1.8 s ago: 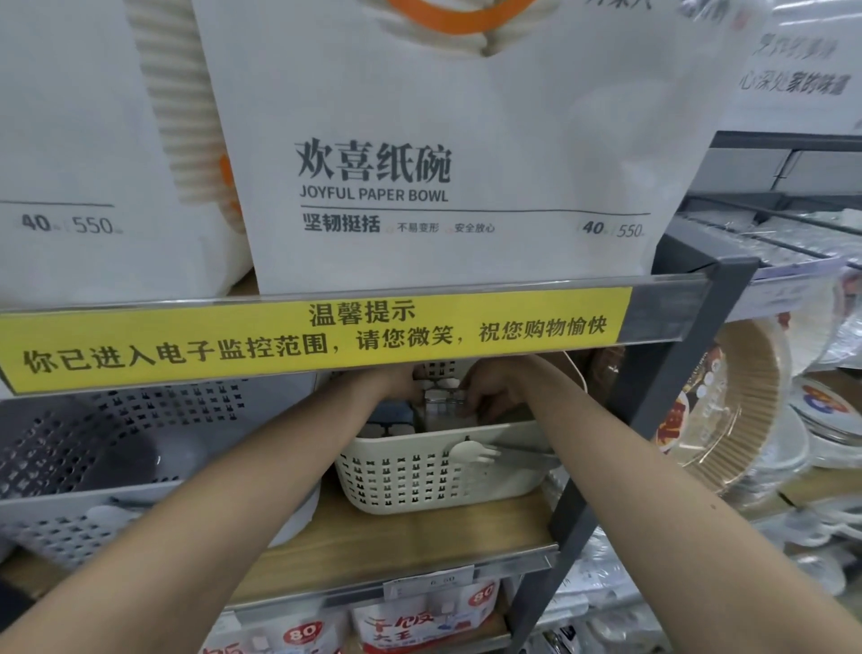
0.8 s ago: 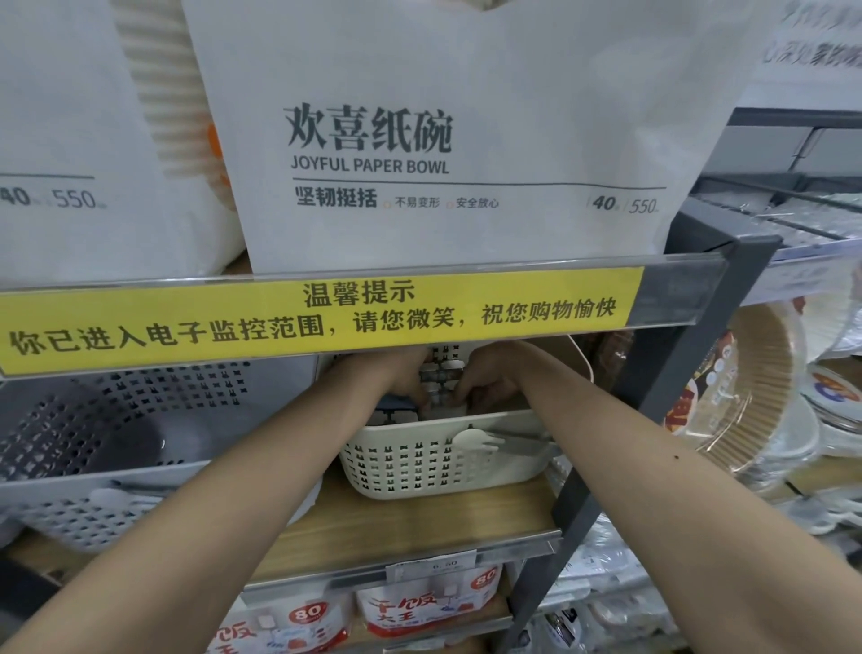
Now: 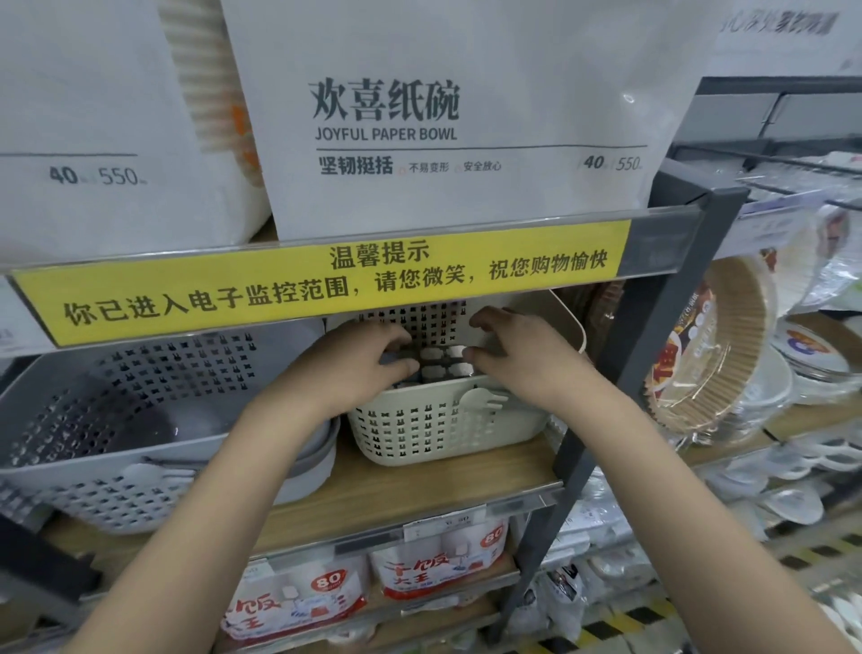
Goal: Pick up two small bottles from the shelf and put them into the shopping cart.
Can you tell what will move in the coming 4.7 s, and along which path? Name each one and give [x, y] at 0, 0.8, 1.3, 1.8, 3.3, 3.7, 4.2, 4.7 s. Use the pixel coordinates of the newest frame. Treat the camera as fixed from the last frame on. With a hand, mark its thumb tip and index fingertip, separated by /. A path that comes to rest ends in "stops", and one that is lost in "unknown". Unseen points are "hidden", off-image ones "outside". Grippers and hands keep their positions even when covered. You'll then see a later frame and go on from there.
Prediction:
left hand: [419, 357]/[414, 327] outside outside outside outside outside outside outside
right hand: [464, 350]/[469, 320] outside outside outside outside outside outside outside

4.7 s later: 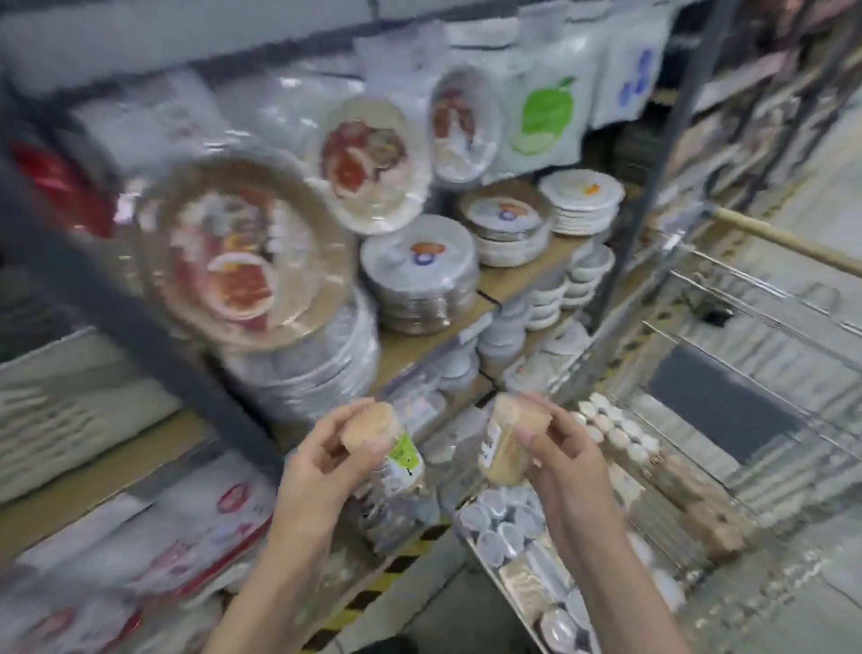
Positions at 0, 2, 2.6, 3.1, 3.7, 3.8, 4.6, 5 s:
right hand: [516, 437]/[510, 400] [42, 380]/[83, 370] [88, 374]/[122, 365] [84, 385]/[131, 375] [91, 379]/[131, 373] [88, 378]/[127, 374] [72, 392]/[107, 399] [68, 392]/[112, 383]

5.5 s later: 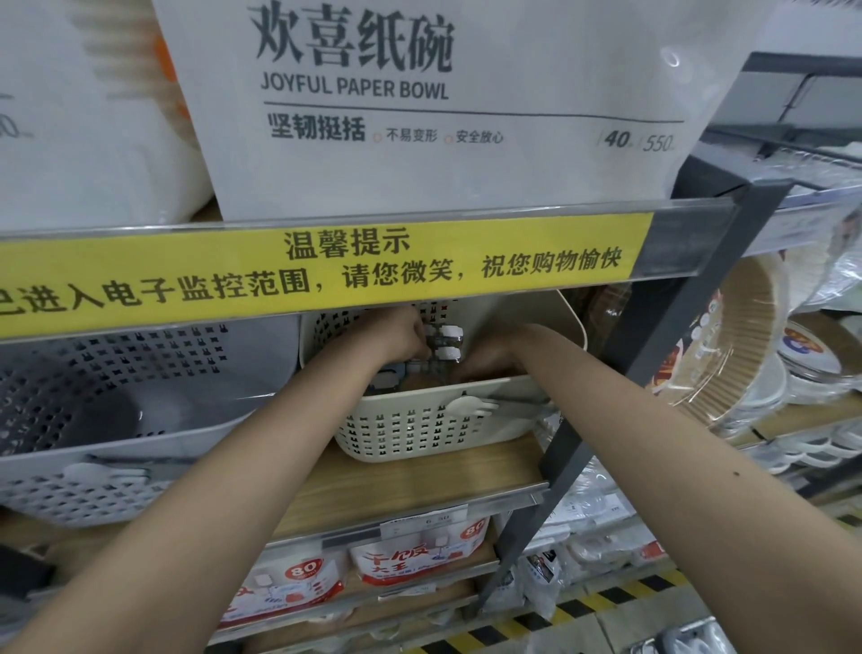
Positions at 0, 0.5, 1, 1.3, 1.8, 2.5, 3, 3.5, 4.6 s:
left hand: [428, 353]/[424, 352] [433, 352]/[433, 339] outside/[828, 650] outside outside outside outside outside outside
right hand: [446, 385]/[460, 385] [484, 365]/[478, 338] outside outside outside outside outside outside outside

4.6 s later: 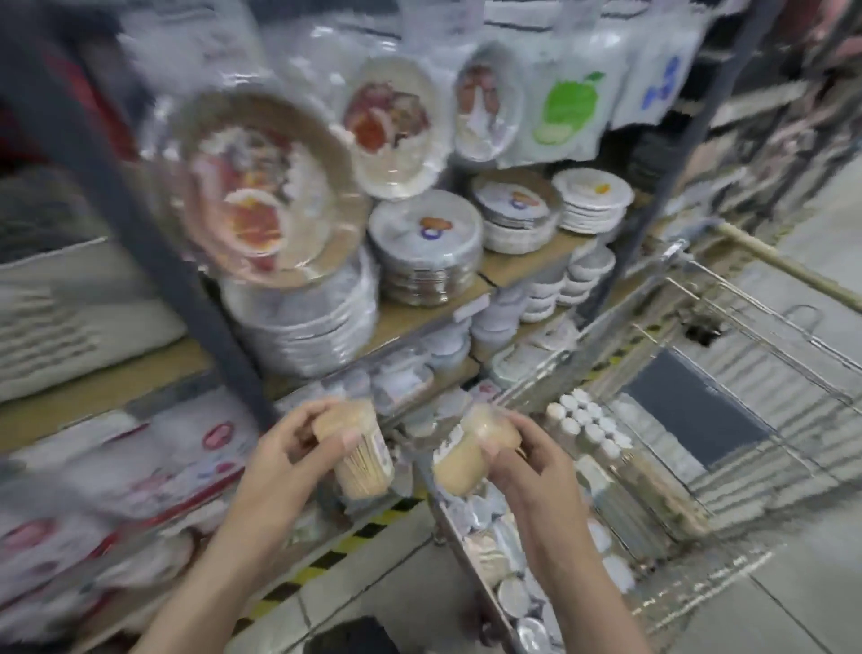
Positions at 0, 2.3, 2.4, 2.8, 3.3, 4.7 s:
orange-lidded toothpick bottle: [356, 449] hidden [109, 256] [114, 260] [112, 262] hidden

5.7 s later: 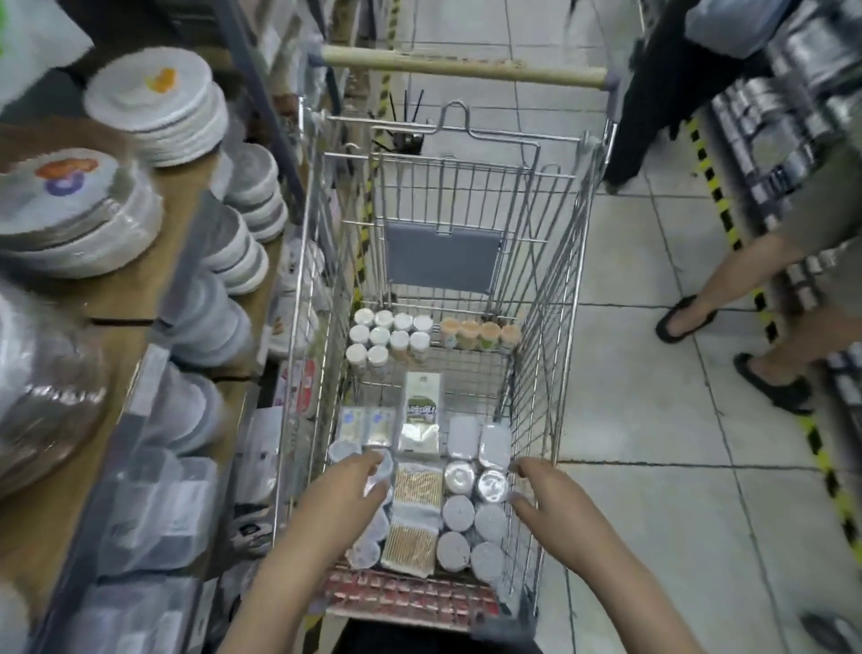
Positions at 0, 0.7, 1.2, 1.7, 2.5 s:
orange-lidded toothpick bottle: [448, 332] [448, 332] [448, 332] [454, 332] [409, 403]
orange-lidded toothpick bottle: [469, 334] [469, 334] [468, 334] [467, 333] [478, 404]
left hand: [389, 470]/[388, 441] [434, 336]/[436, 330] [455, 320]/[448, 314] [451, 333]/[448, 316] [420, 418]/[399, 396]
right hand: [506, 485]/[503, 455] [470, 361]/[473, 347] [466, 340]/[463, 314] [472, 356]/[472, 334] [469, 410]/[486, 372]

